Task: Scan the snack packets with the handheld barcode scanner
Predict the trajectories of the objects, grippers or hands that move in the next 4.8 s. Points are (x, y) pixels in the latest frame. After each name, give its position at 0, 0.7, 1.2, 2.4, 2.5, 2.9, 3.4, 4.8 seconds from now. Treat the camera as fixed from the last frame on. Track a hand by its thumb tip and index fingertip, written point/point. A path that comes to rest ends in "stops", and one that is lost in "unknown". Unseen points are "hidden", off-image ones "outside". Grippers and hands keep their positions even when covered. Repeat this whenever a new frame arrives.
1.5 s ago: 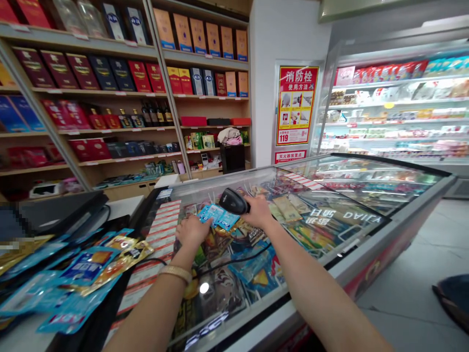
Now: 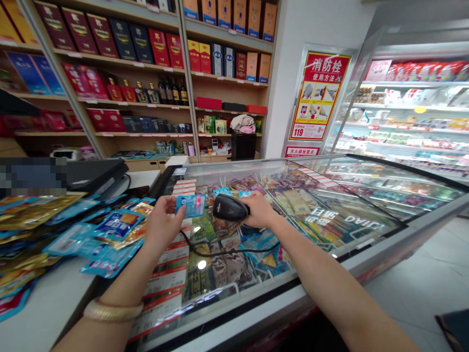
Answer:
black handheld barcode scanner: (231, 208) (235, 204) (237, 202) (247, 187) (247, 188) (247, 188) (231, 204) (233, 203)
blue snack packet: (190, 205) (115, 209) (100, 218) stops
blue snack packet: (223, 193) (223, 193) (223, 193) (222, 194) (217, 196) (195, 195) (187, 201) (162, 195)
left hand: (185, 207)/(176, 204) (125, 203)/(128, 203) (89, 241)/(109, 227) (219, 199)/(213, 186) (212, 200)/(209, 189) (190, 198)/(181, 194) (186, 207)/(178, 202) (160, 201)/(155, 198)
right hand: (236, 219)/(234, 211) (238, 216)/(237, 207) (240, 214)/(240, 208) (253, 200)/(251, 190) (252, 200)/(250, 191) (252, 199)/(251, 194) (233, 218)/(234, 206) (237, 215)/(237, 207)

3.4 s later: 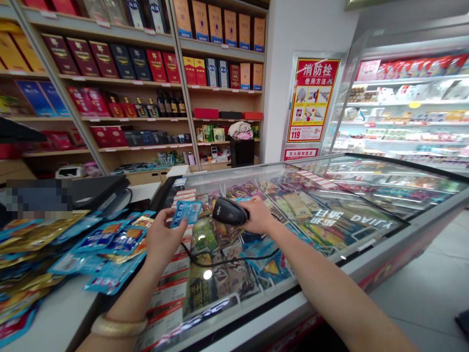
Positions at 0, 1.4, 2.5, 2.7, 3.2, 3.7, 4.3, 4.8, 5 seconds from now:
black handheld barcode scanner: (230, 212) (233, 212) (251, 191) (250, 192) (248, 193) (242, 200) (231, 215) stops
blue snack packet: (186, 213) (161, 209) (106, 241) stops
blue snack packet: (242, 211) (242, 211) (242, 211) (243, 210) (235, 209) (217, 211) (189, 215) stops
left hand: (185, 219)/(178, 214) (160, 215)/(156, 212) (199, 213)/(198, 206) (236, 214)/(227, 212) (229, 217)/(224, 207) unknown
right hand: (233, 226)/(233, 214) (237, 223)/(236, 215) (256, 203)/(256, 196) (257, 204)/(256, 197) (255, 205)/(253, 195) (248, 211)/(247, 204) (237, 225)/(237, 221) stops

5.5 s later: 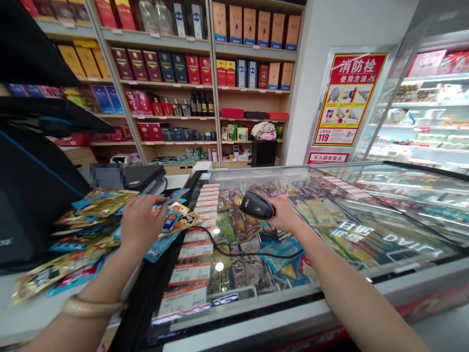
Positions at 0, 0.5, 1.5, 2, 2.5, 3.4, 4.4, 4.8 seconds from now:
black handheld barcode scanner: (257, 205) (268, 196) (279, 187) (278, 189) (259, 200) (251, 207) (266, 193) (273, 188)
blue snack packet: (163, 207) (158, 207) (150, 207) (150, 207) (150, 207) (150, 207) hidden hidden
gold snack packet: (262, 214) (262, 214) (261, 216) (218, 210) (214, 202) (215, 203) (149, 207) (144, 211)
right hand: (259, 217)/(260, 211) (271, 207)/(271, 201) (281, 200)/(284, 193) (279, 201)/(282, 193) (262, 213)/(263, 207) (255, 220)/(256, 214) (267, 205)/(268, 201) (272, 200)/(274, 197)

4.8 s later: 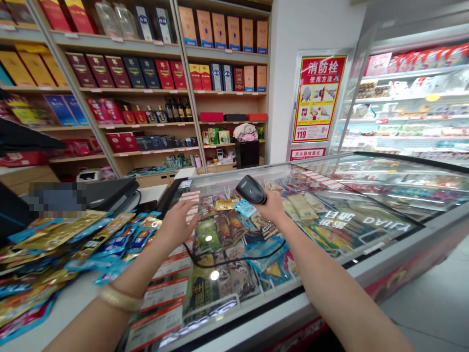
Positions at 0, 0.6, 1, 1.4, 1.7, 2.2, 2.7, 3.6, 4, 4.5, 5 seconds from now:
black handheld barcode scanner: (251, 190) (247, 192) (241, 198) (232, 208) (231, 210) (231, 211) (237, 206) (257, 186) (256, 187) (251, 190) (247, 198)
gold snack packet: (226, 204) (223, 206) (206, 212) (191, 211) (197, 211) (196, 211) (128, 213) hidden hidden hidden hidden
blue snack packet: (245, 208) (245, 208) (245, 208) (245, 208) (245, 208) (245, 208) (245, 208) (245, 208) (247, 206) (235, 211) (181, 208)
left hand: (196, 214)/(198, 205) (219, 213)/(216, 208) (199, 222)/(195, 217) (191, 221)/(187, 221) (196, 221)/(192, 222) (195, 222)/(190, 222) (129, 220)/(124, 223) (190, 213)/(190, 203) (238, 209)/(241, 199) (228, 218)/(226, 208) (184, 215)/(181, 217)
right hand: (251, 202)/(254, 198) (249, 204)/(251, 199) (245, 210)/(246, 204) (235, 221)/(236, 214) (235, 224)/(235, 216) (236, 223)/(235, 216) (238, 220)/(237, 212) (255, 196)/(258, 192) (256, 198)/(260, 193) (253, 203)/(256, 195) (252, 210)/(251, 204)

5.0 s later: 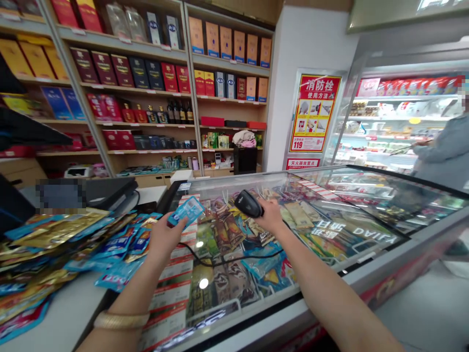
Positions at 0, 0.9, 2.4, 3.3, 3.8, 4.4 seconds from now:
black handheld barcode scanner: (248, 204) (229, 225) (219, 214) (231, 219) (229, 219) (230, 212)
blue snack packet: (188, 211) (192, 218) (99, 228) stops
gold snack packet: outside outside outside outside (76, 270) (156, 220)
left hand: (188, 218)/(183, 220) (189, 220)/(188, 223) (25, 248)/(33, 223) outside unknown
right hand: (253, 216)/(252, 210) (238, 235)/(234, 226) (224, 223)/(222, 216) (234, 228)/(233, 220) (230, 231)/(231, 221) (233, 224)/(233, 216)

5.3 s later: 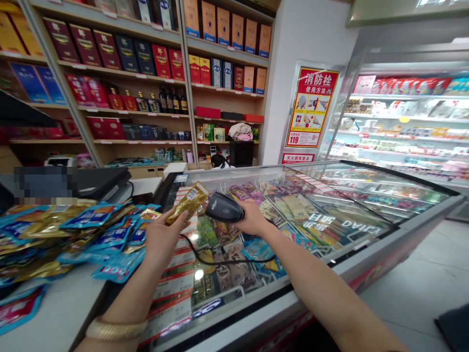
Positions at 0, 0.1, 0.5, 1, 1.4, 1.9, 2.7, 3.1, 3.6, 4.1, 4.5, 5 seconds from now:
black handheld barcode scanner: (224, 207) (225, 206) (225, 207) (266, 179) (259, 183) (251, 190) (240, 198) (226, 217) (221, 224) (225, 217) (264, 184) (264, 187)
gold snack packet: (188, 204) (188, 204) (190, 204) (227, 218) stops
gold snack packet: (159, 233) (159, 233) (159, 233) (159, 233) (159, 233) (166, 226) (179, 215) (177, 216) (176, 216) (176, 214) (216, 218) (222, 222)
left hand: (188, 212)/(184, 207) (189, 212)/(185, 207) (189, 212)/(185, 208) (222, 230)/(218, 213) (210, 228)/(216, 219) (159, 235)/(164, 228) (172, 209)/(177, 208) (170, 210)/(174, 214) (169, 212)/(176, 212) (169, 211)/(176, 211) (218, 223)/(221, 215) (209, 226)/(208, 207)
right hand: (228, 223)/(227, 215) (228, 221)/(228, 215) (229, 220)/(229, 215) (262, 190)/(266, 188) (259, 195)/(263, 192) (251, 201)/(253, 195) (243, 210)/(243, 205) (232, 228)/(231, 220) (230, 234)/(230, 228) (232, 228)/(232, 221) (265, 195)/(267, 191) (266, 197)/(267, 192)

